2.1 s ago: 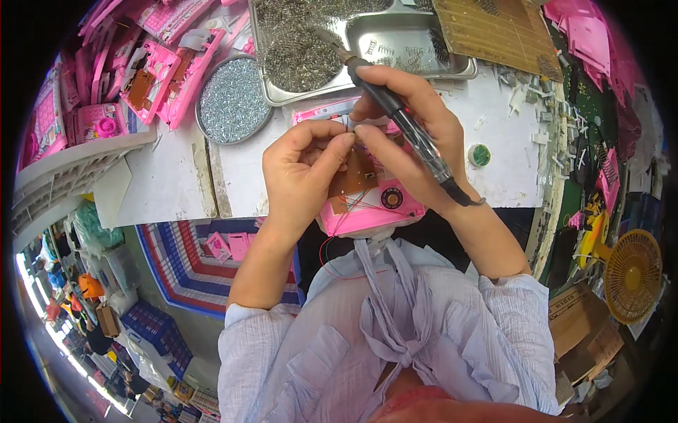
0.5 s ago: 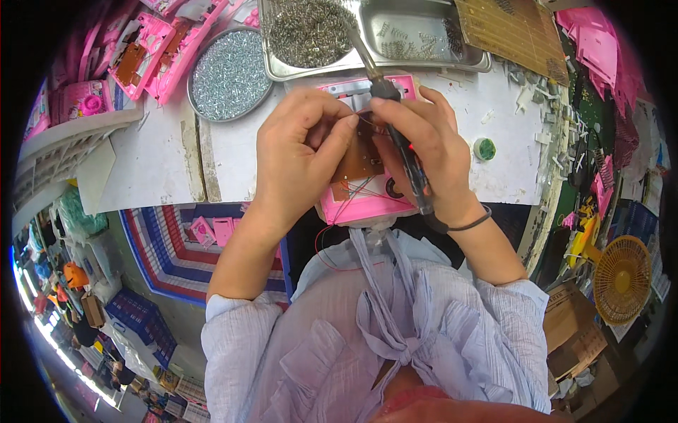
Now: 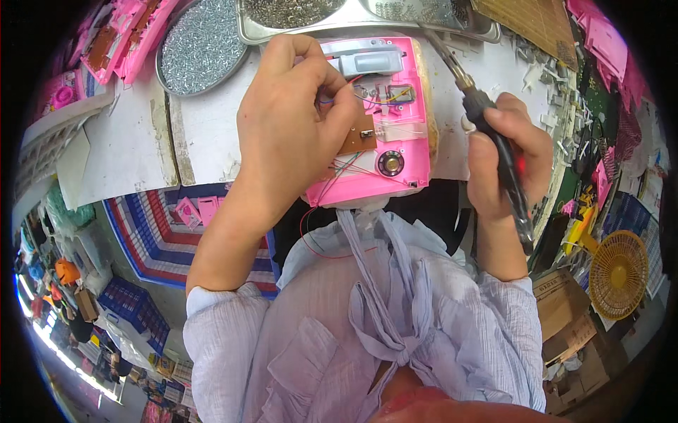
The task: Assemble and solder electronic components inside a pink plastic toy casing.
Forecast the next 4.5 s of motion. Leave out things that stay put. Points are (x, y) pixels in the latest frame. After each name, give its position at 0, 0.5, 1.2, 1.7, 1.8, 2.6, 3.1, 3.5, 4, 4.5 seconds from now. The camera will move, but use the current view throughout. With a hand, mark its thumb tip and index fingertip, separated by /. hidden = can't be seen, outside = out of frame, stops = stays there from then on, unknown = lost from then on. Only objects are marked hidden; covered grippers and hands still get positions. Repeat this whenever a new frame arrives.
black soldering iron: (492, 132) (449, 162) (442, 160) (450, 159) (451, 159) (448, 150) (451, 147) (454, 153) (474, 158) (480, 156)
right hand: (455, 137)/(488, 112) (424, 156)/(440, 143) (424, 153)/(429, 147) (429, 156)/(443, 144) (428, 157)/(441, 144) (425, 142)/(431, 128) (428, 141)/(434, 127) (428, 147)/(439, 131) (447, 151)/(467, 135) (453, 146)/(474, 133)

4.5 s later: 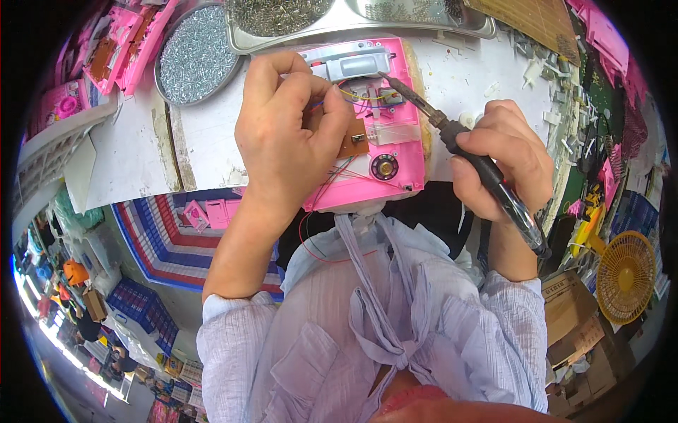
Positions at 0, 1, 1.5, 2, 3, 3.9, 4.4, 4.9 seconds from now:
black soldering iron: (472, 157) (519, 165) (495, 201) (478, 200) (503, 199) (478, 200) (490, 205) (496, 210)
left hand: (334, 91)/(325, 90) (378, 133)/(381, 121) (373, 154)/(376, 144) (365, 156)/(372, 147) (368, 154)/(379, 145) (365, 158)/(376, 147) stops
right hand: (445, 148)/(464, 133) (498, 161)/(523, 142) (474, 204)/(480, 183) (457, 205)/(459, 182) (484, 204)/(494, 176) (458, 204)/(463, 183) (470, 207)/(478, 185) (477, 213)/(487, 191)

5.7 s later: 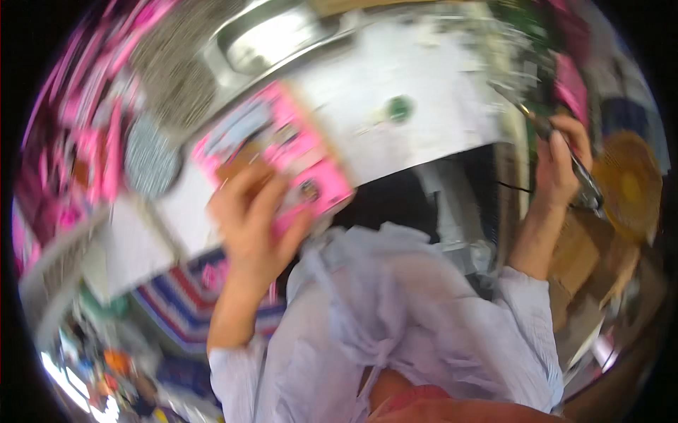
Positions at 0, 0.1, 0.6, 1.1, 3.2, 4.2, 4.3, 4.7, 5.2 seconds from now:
black soldering iron: (556, 141) (597, 143) (590, 108) hidden hidden hidden hidden hidden hidden
left hand: (300, 207)/(287, 179) (273, 212)/(258, 189) (265, 210)/(254, 195) (277, 168)/(271, 150) (251, 109)/(237, 75) (258, 169)/(192, 136) (255, 176)/(196, 145) (256, 194)/(213, 169) (258, 207)/(223, 184)
right hand: (552, 132)/(552, 118) (598, 135)/(600, 127) (584, 80)/(578, 78) (312, 132)/(323, 121) unknown

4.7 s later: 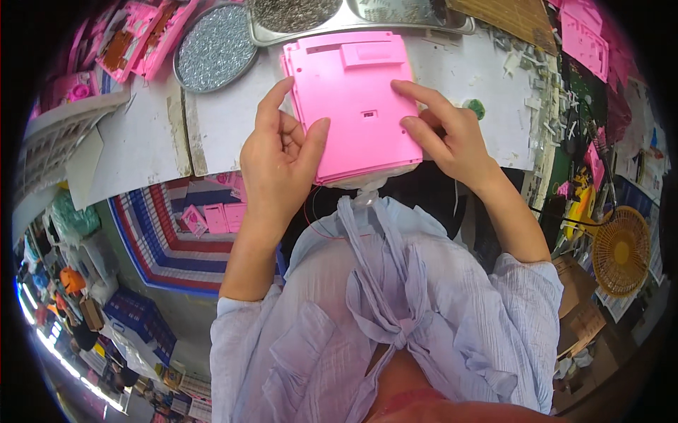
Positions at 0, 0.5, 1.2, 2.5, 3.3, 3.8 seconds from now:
left hand: (322, 125)/(289, 82) (317, 139)/(291, 102) (307, 149)/(299, 117) (214, 58)/(203, 74) (308, 76)/(283, 86) (288, 81)/(266, 92)
right hand: (408, 123)/(396, 84) (403, 127)/(387, 98) (407, 122)/(389, 101) (246, 4)/(247, 2) (392, 27)/(387, 20) (219, 28)/(224, 25)

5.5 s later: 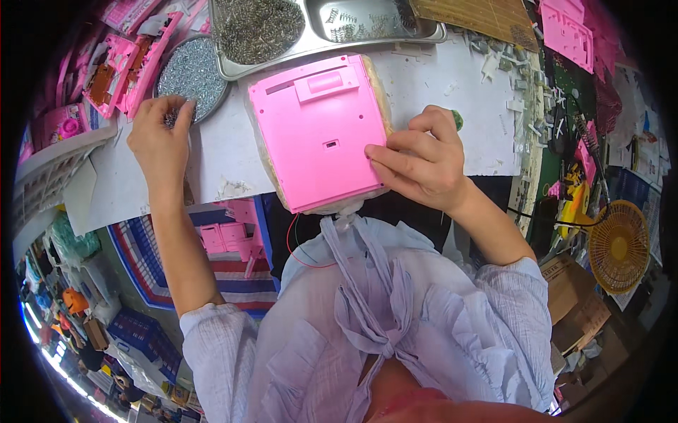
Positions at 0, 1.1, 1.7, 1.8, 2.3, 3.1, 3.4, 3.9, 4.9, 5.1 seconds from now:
gray electric screwdriver: hidden hidden (553, 243) (550, 241) (552, 247) (517, 223) (476, 221) (489, 78) (366, 21) (250, 61)
left hand: (189, 99)/(179, 99) (317, 169)/(310, 159) (360, 194)/(347, 182) (361, 195)/(348, 182) (334, 172)/(324, 167) (341, 163)/(326, 160) (343, 167)/(328, 161) (343, 166)/(324, 168) (313, 155)/(304, 146) (301, 155)/(292, 145)

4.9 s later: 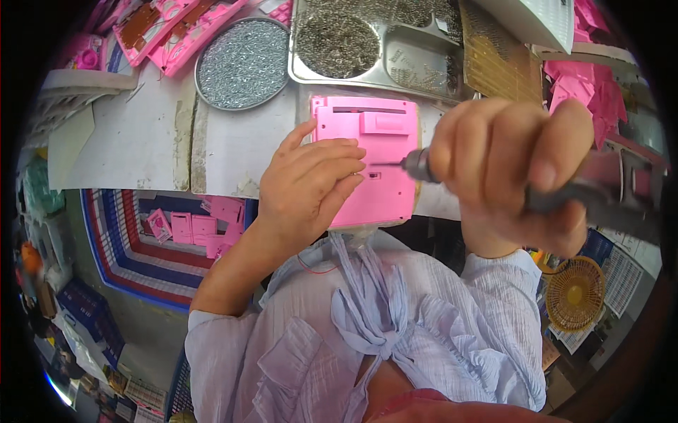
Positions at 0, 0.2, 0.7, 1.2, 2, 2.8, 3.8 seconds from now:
gray electric screwdriver: (551, 185) (522, 179) (454, 77) (452, 52) (439, 81) (466, 228) (412, 270)
left hand: (358, 180)/(357, 171) (348, 177)/(347, 167) (253, 85)/(242, 75) (241, 66)/(236, 67) (288, 129)/(284, 120) (329, 173)/(325, 162) (314, 205)/(300, 207)
right hand: (570, 221)/(541, 168) (543, 270)/(497, 181) (491, 71)/(409, 25) (389, 41)/(384, 28) (352, 83)/(365, 85) (505, 277)/(435, 190) (409, 289)/(368, 224)

